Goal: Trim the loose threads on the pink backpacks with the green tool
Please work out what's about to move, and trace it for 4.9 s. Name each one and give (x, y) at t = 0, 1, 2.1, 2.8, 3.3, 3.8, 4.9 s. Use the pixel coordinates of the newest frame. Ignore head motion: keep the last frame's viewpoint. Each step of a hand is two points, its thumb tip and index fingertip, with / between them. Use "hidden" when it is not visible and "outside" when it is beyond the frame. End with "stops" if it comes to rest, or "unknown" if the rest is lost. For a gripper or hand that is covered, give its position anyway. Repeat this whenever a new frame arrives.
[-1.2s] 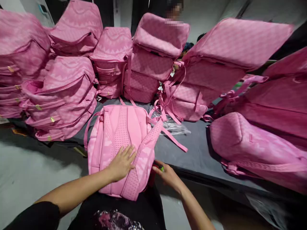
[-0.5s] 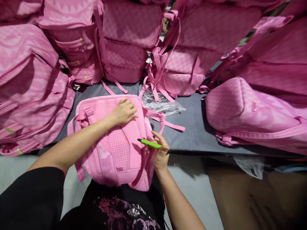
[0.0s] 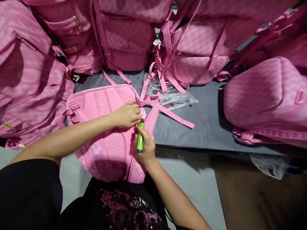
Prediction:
pink backpack: (108, 133) (108, 126) (108, 137) (115, 162) (131, 161) (129, 150) (123, 145)
green pen-shaped tool: (141, 137) (159, 130) (150, 128) (129, 149) (138, 149) (136, 136) (133, 131)
left hand: (141, 123)/(135, 120) (131, 123)/(129, 127) (125, 122)/(121, 120) (112, 135)/(116, 130) (125, 130)/(128, 100) (125, 123)/(129, 100) (126, 120)/(136, 99)
right hand: (138, 137)/(140, 128) (149, 127)/(149, 128) (139, 131)/(144, 123) (124, 143)/(118, 141) (130, 146)/(126, 141) (129, 139)/(125, 131) (128, 131)/(125, 130)

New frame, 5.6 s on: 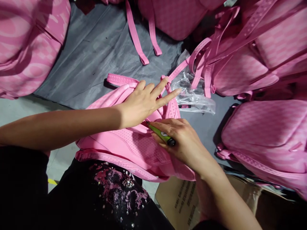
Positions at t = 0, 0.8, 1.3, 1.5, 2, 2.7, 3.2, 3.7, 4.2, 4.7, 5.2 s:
pink backpack: (137, 141) (140, 143) (144, 145) (145, 144) (144, 144) (136, 145) (141, 142) (139, 149) (158, 174) (144, 159) (137, 154)
green pen-shaped tool: (161, 134) (151, 132) (147, 130) (146, 129) (140, 127) (170, 137) (193, 99) (200, 110) (222, 144) (168, 131) (131, 125)
small black card: hidden hidden hidden hidden hidden hidden hidden hidden (180, 129) (147, 119) hidden
left hand: (148, 115)/(178, 90) (129, 113)/(157, 77) (122, 107)/(155, 84) (121, 106)/(154, 84) (121, 106)/(153, 85) (121, 104)/(150, 84) (123, 105)/(149, 84) (123, 105)/(149, 83) (171, 128)/(168, 125) (115, 125)/(110, 96) (113, 127)/(106, 101)
right hand: (150, 131)/(145, 126) (144, 130)/(139, 123) (139, 129)/(136, 119) (137, 128)/(133, 119) (133, 125)/(130, 117) (170, 129)/(162, 121) (183, 104)/(192, 103) unknown

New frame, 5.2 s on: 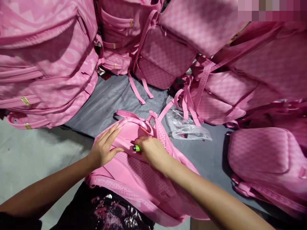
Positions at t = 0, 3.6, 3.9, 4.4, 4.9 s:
pink backpack: (41, 35) hidden (139, 156) (136, 152) (125, 139)
green pen-shaped tool: (137, 148) hidden (182, 184) (164, 183) (182, 202)
left hand: (123, 149)/(121, 128) (82, 158)/(84, 146) (137, 182)/(144, 167) (172, 141)/(174, 136) (199, 171)/(180, 155)

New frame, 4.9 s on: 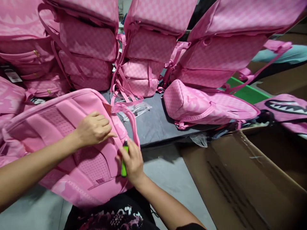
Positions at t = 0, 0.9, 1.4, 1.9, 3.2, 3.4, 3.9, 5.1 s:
pink backpack: (72, 147) (83, 152) (80, 151) (83, 151) (83, 153) (79, 150) (77, 150) (77, 147)
green pen-shaped tool: (124, 161) (119, 144) (119, 145) (119, 145) (122, 145) (125, 150) (115, 136) (117, 135)
left hand: (118, 134)/(106, 132) (103, 137)/(96, 139) (99, 137)/(98, 138) unknown
right hand: (118, 155)/(119, 147) (111, 140)/(118, 132) (111, 141)/(118, 133) (111, 141)/(117, 133) (116, 141)/(121, 131) (116, 144)/(120, 132) (104, 134)/(106, 138) (106, 132)/(108, 135)

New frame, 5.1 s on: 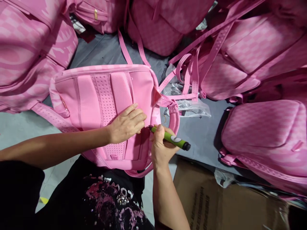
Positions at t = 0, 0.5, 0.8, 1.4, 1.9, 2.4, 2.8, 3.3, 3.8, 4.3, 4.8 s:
pink backpack: (108, 118) (109, 120) (107, 121) outside (156, 189) (153, 171) (150, 162) (151, 158) (151, 160) stops
green pen-shaped tool: (171, 138) (168, 137) (161, 134) outside (165, 193) (178, 162) (173, 151) (169, 148) (160, 147) (156, 144) (156, 145)
left hand: (141, 126)/(141, 123) (141, 124)/(142, 122) (136, 124)/(135, 117) (173, 203)/(156, 187) (150, 130)/(177, 105) (152, 130)/(183, 114) (150, 122)/(175, 108) (149, 117)/(175, 108) (150, 117)/(175, 108) (150, 116)/(175, 108) (145, 119)/(174, 107)

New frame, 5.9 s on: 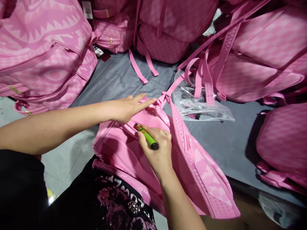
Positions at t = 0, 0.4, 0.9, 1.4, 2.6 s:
green pen-shaped tool: (147, 137) (141, 133) (138, 132) (138, 130) (240, 118)
right hand: (140, 132)/(139, 127) (133, 128)/(133, 122) (132, 127)/(132, 121) (131, 127)/(131, 121) (220, 114)/(226, 120)

